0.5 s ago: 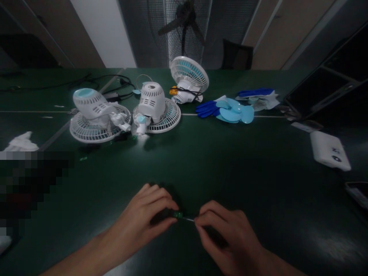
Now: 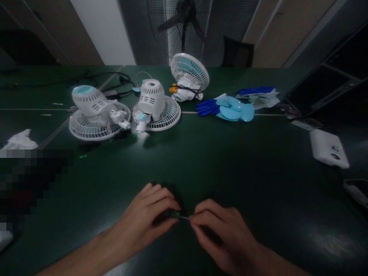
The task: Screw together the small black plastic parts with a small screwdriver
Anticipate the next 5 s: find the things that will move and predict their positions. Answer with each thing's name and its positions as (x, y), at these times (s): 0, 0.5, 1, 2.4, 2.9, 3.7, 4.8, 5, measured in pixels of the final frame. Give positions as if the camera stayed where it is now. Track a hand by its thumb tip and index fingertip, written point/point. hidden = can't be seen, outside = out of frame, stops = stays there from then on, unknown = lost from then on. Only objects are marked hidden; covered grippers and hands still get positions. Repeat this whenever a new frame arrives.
small thin metal screwdriver: (186, 219) (188, 212) (196, 201) (196, 203) (196, 203) (196, 203) (188, 215) (184, 223)
small black plastic housing: (174, 215) (181, 219) (183, 238) (141, 161) (141, 161) (141, 161) (179, 213) (181, 214)
tiny green circuit board: (175, 215) (183, 218) (195, 218) (132, 154) (131, 155) (140, 159) (177, 212) hidden
left hand: (175, 218)/(179, 213) (178, 222)/(181, 216) (182, 242)/(189, 235) (129, 158)/(132, 152) (130, 158)/(129, 156) (135, 166)/(137, 159) (175, 219)/(182, 206) (177, 221)/(185, 210)
right hand: (200, 225)/(191, 228) (200, 221)/(191, 221) (205, 208)/(201, 211) (206, 210)/(202, 211) (206, 210)/(201, 211) (206, 210)/(202, 212) (200, 223)/(192, 224) (198, 230)/(188, 231)

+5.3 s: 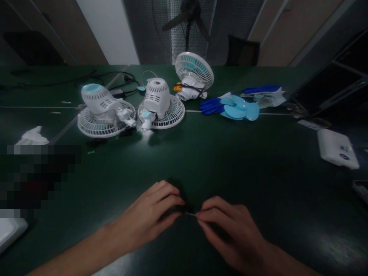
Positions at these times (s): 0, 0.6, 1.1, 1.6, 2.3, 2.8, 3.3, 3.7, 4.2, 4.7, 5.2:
small black plastic housing: (181, 209) (138, 148) (136, 150) (138, 151) (180, 208) (181, 213) (183, 215) (168, 181) (131, 144) (131, 144) (135, 146)
tiny green circuit board: hidden hidden hidden hidden (181, 208) (180, 212) hidden hidden hidden hidden (134, 146)
left hand: (178, 213)/(187, 206) (136, 153)/(136, 147) (125, 156)/(125, 153) (136, 152)/(134, 146) (178, 212)/(181, 207) (182, 220)/(185, 214) (177, 221)/(186, 212) (160, 185)/(167, 178) (128, 154)/(125, 146) (127, 145)/(124, 142) (138, 152)/(135, 146)

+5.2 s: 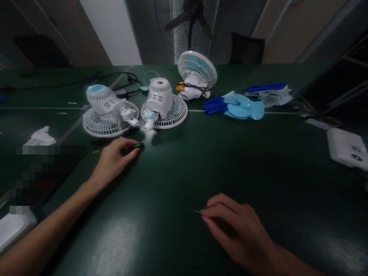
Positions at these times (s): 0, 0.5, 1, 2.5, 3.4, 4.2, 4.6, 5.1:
small black plastic housing: (139, 146) (185, 211) (185, 211) (173, 190) (137, 150) (139, 150) (172, 192) (183, 214)
tiny green circuit board: (137, 146) (185, 211) (186, 211) hidden hidden hidden (171, 192) (184, 214)
left hand: (141, 151)/(139, 146) (183, 216)/(190, 212) (183, 216)/(190, 212) (165, 193)/(175, 188) (127, 158)/(127, 154) (138, 149)/(133, 146) (170, 194)/(170, 188) (184, 220)/(185, 213)
right hand: (209, 217)/(203, 218) (209, 220)/(201, 220) (210, 221)/(202, 224) (211, 217)/(204, 218) (210, 219)/(204, 220) (210, 219)/(203, 220) (210, 219)/(202, 219) (209, 222)/(201, 225)

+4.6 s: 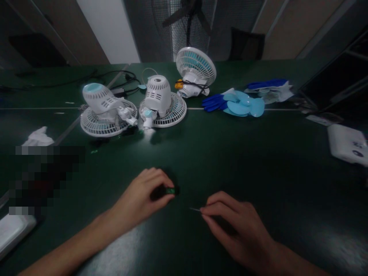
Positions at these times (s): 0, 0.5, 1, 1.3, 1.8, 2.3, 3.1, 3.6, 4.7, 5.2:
small thin metal screwdriver: (196, 209) (195, 216) (192, 219) (196, 220) (189, 230) (195, 226) (195, 226) (194, 225) (196, 215) (198, 216)
small black plastic housing: (171, 191) (183, 213) (185, 219) (185, 219) (185, 221) (163, 175) (136, 149) (138, 148) (185, 211) (185, 212)
tiny green circuit board: (170, 191) (184, 213) (185, 218) (185, 219) hidden hidden hidden hidden (185, 211) (185, 212)
left hand: (170, 193)/(170, 187) (184, 218)/(185, 211) (189, 226)/(190, 219) (188, 225)/(190, 218) (186, 227)/(189, 220) (158, 178)/(166, 175) (129, 154)/(126, 152) (138, 149)/(136, 146) (184, 221)/(191, 213) (183, 220)/(192, 211)
right hand: (210, 217)/(202, 218) (209, 221)/(201, 224) (208, 227)/(197, 228) (213, 225)/(204, 230) (208, 236)/(197, 237) (213, 231)/(202, 233) (212, 232)/(202, 234) (211, 231)/(201, 232) (211, 221)/(202, 222) (212, 220)/(203, 223)

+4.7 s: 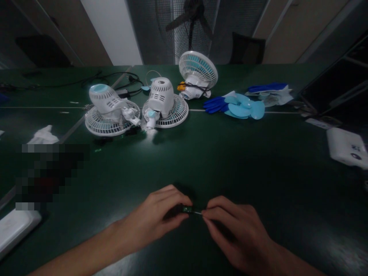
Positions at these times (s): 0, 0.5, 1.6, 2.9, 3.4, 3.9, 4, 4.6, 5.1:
small black plastic housing: (187, 209) (187, 210) (189, 216) (135, 145) stops
tiny green circuit board: (187, 209) (186, 210) hidden hidden (123, 136) (125, 138) (125, 139) (128, 141) (129, 143)
left hand: (186, 218)/(193, 212) (185, 218)/(194, 209) (187, 226)/(198, 208) (124, 158)/(120, 154) (124, 144)/(120, 138) (126, 143)/(125, 140) (125, 143)/(124, 139) (128, 144)/(127, 139) (131, 145)/(129, 141)

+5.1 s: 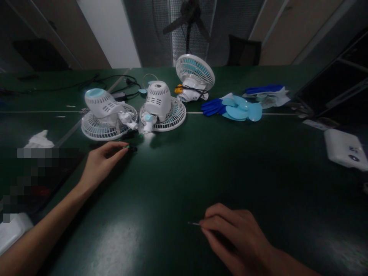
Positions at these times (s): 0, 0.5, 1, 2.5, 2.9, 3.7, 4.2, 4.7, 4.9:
small thin metal screwdriver: (195, 224) (196, 224) (195, 223) (194, 217) (194, 215) (199, 209) (201, 207) (204, 203) (204, 203)
small black plastic housing: (132, 149) (132, 149) (137, 155) (189, 223) stops
tiny green circuit board: (126, 147) (129, 148) (135, 154) hidden hidden hidden hidden (197, 204) (198, 201)
left hand: (128, 150)/(126, 145) (132, 151)/(130, 146) (140, 158)/(139, 153) (186, 231)/(193, 222) (186, 228)/(199, 215) (185, 229)/(201, 199) (185, 228)/(200, 198) (186, 229)/(199, 204) (185, 229)/(201, 208)
right hand: (211, 230)/(202, 232) (211, 230)/(202, 231) (210, 229)/(202, 231) (205, 226)/(197, 224) (210, 225)/(199, 223) (212, 218)/(203, 215) (214, 215)/(206, 213) (216, 210)/(209, 209) (216, 211)/(209, 209)

